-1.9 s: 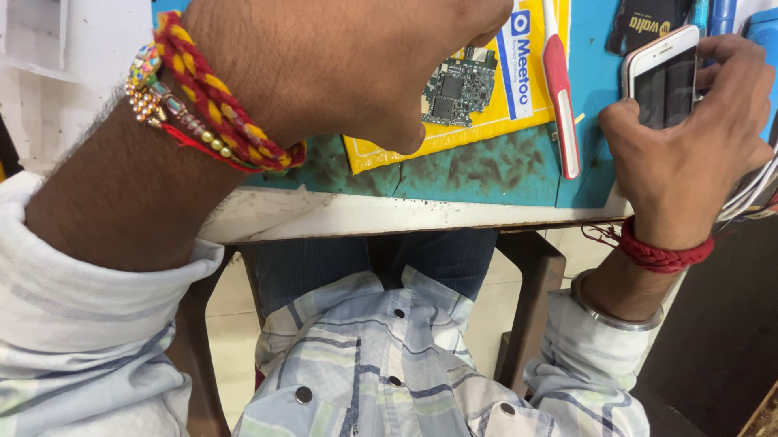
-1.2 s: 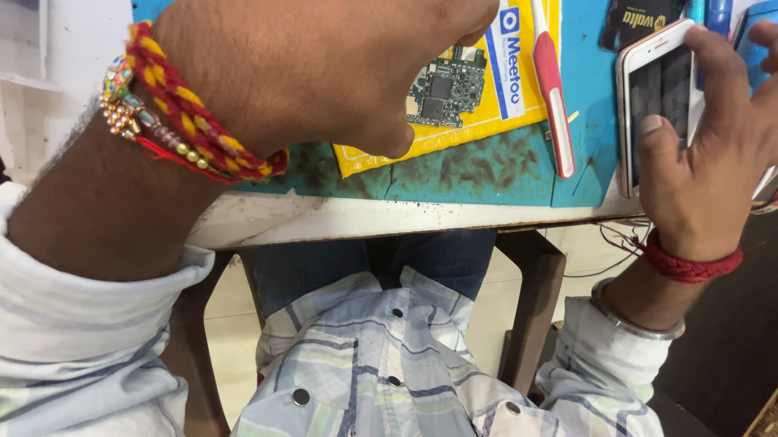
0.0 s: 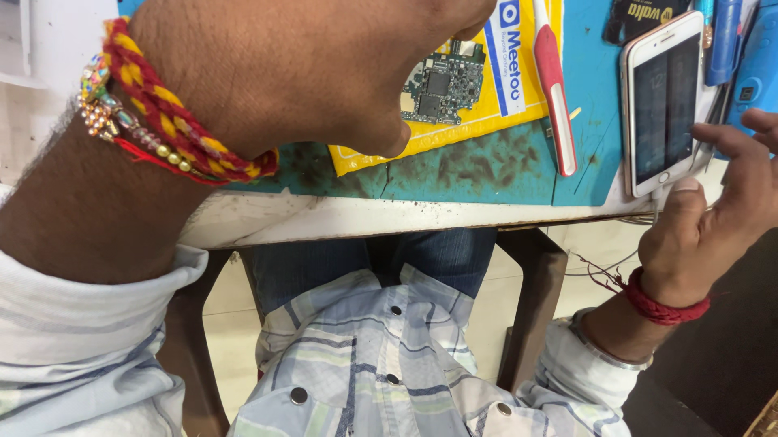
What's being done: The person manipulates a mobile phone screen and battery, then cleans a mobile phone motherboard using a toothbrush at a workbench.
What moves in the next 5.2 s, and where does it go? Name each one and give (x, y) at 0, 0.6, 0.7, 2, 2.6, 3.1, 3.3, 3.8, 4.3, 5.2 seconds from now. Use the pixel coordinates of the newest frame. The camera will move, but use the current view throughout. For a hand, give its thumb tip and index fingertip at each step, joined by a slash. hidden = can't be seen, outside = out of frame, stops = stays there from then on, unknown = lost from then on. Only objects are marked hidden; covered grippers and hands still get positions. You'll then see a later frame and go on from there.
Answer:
left hand: (395, 125)/(453, 13) (396, 125)/(454, 15) (396, 128)/(452, 16) (398, 120)/(473, 6) (396, 122)/(455, 13) (391, 122)/(446, 15) stops
right hand: (688, 176)/(697, 138) (693, 159)/(749, 89) (692, 185)/(722, 132) (651, 145)/(710, 85) (648, 136)/(703, 80) (645, 140)/(702, 80) (643, 155)/(701, 85) (646, 153)/(700, 83) (645, 153)/(700, 84) (643, 141)/(699, 80)

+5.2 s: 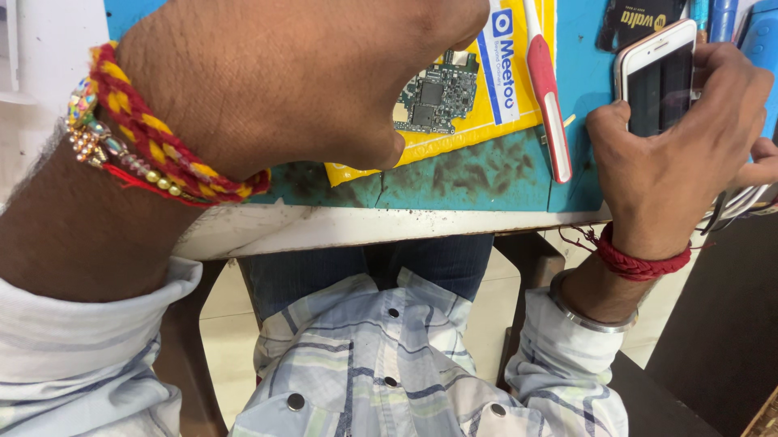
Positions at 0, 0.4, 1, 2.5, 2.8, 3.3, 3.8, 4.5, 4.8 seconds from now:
white smartphone: (656, 97) (657, 97) (655, 102) (646, 112) stops
right hand: (634, 141)/(688, 82) (631, 142)/(687, 83) (624, 152)/(694, 99) (619, 150)/(694, 90) stops

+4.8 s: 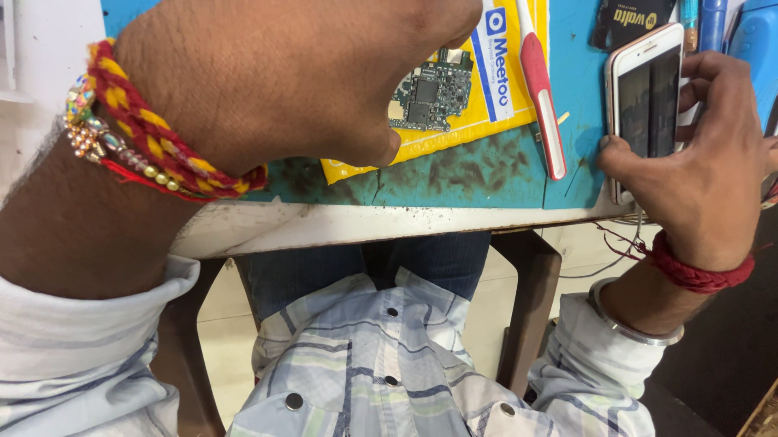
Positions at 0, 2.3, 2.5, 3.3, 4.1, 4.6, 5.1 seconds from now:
white smartphone: (644, 108) (650, 129) stops
red and white toothbrush: (535, 69) (420, 193) (427, 214) (448, 227) (490, 166) (492, 207) (484, 216)
right hand: (620, 148)/(691, 84) (452, 241)/(440, 198) (460, 256)/(447, 215) (465, 259)/(462, 225) (501, 223)/(511, 187) (493, 248)/(504, 214) (487, 253)/(493, 216)

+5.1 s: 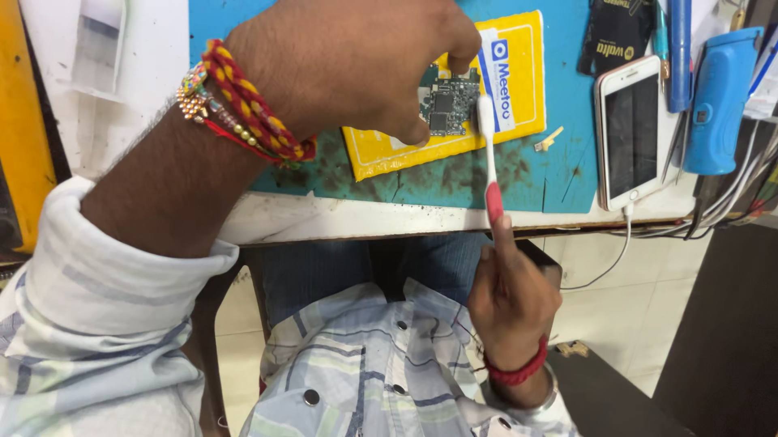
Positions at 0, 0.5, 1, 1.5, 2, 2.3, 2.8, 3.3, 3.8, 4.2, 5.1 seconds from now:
red and white toothbrush: (495, 204) (493, 183) (489, 197) (509, 211) (484, 215) (491, 211) (577, 136) (570, 103) (522, 188) (497, 167) (538, 164)
green phone motherboard: (446, 103) (449, 104) (441, 107) (443, 114) (444, 106) (442, 109) (445, 115) (457, 100) (454, 107) (452, 111) (452, 118)
left hand: (413, 141)/(455, 49) (421, 136)/(461, 54) (410, 142)/(453, 51) (405, 141)/(447, 69) (405, 145)/(450, 65) (406, 146)/(454, 59) (413, 150)/(442, 53) (440, 83)/(450, 38) unknown
right hand: (494, 245)/(501, 207) (497, 239)/(505, 197) (496, 243)/(501, 212) (513, 259)/(533, 228) (495, 250)/(498, 223) (507, 252)/(509, 226) (569, 200)/(600, 170) (558, 168)/(592, 140) (545, 222)/(557, 198) (523, 213)/(522, 186) (564, 194)/(551, 171)

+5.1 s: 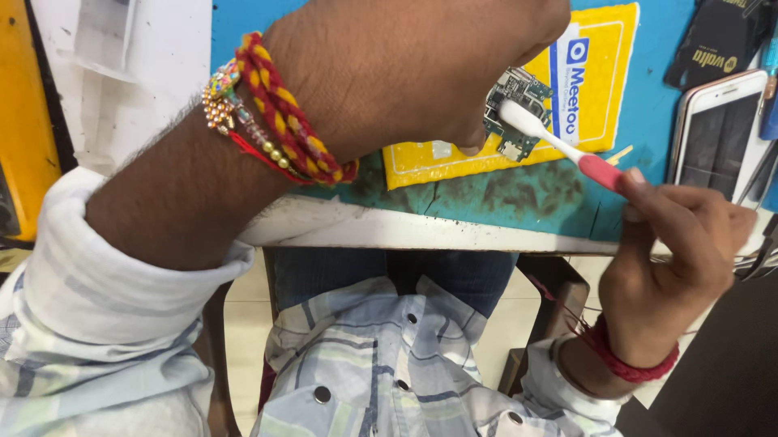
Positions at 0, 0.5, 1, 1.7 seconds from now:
red and white toothbrush: (598, 171) (578, 165) (565, 174) (557, 161)
right hand: (622, 209)/(616, 183) (603, 211)/(598, 191) (598, 211)/(595, 195) (594, 202)/(591, 187)

